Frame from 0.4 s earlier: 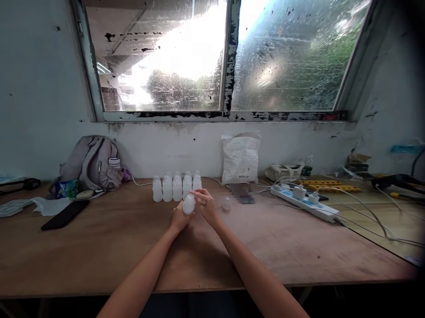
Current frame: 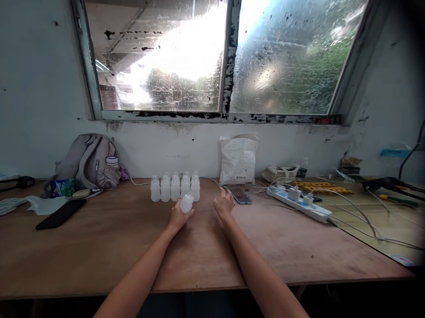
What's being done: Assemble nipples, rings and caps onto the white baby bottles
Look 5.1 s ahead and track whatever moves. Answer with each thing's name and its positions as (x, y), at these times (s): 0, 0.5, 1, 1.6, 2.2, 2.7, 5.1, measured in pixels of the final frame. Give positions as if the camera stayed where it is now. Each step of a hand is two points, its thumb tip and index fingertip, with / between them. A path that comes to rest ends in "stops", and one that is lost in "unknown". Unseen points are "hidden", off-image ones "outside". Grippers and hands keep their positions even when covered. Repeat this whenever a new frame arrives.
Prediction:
white baby bottle with nipple ring: (187, 204) (192, 202) (191, 201) (189, 205) (186, 197) (187, 199) (194, 213)
clear plastic bottle cap: (216, 196) (205, 188) (197, 190) (196, 190) (199, 193) (201, 195) (207, 212)
left hand: (192, 209)/(186, 202) (196, 210)/(190, 205) (195, 209)/(190, 206) (194, 205)/(191, 201) (186, 198)/(185, 194) (186, 201)/(186, 197) unknown
right hand: (212, 194)/(214, 184) (209, 183)/(205, 184) (198, 189)/(197, 184) (195, 189)/(197, 191) (201, 193)/(199, 193) (202, 194)/(200, 197) (203, 202)/(198, 212)

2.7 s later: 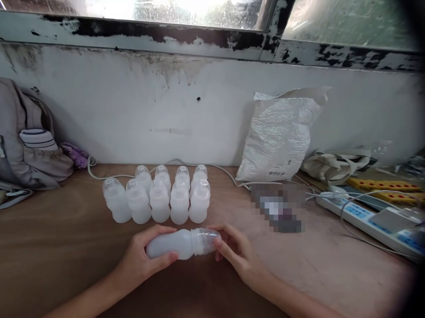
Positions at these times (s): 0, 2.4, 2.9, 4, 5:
white baby bottle with nipple ring: (178, 245) (192, 304) (186, 289) (193, 308) (201, 268)
clear plastic bottle cap: (210, 240) (227, 306) (221, 303) outside (232, 253)
right hand: (215, 239)/(207, 236) (215, 265)/(203, 287) (211, 262)/(205, 274) (218, 289)/(212, 291) (225, 223)/(213, 236)

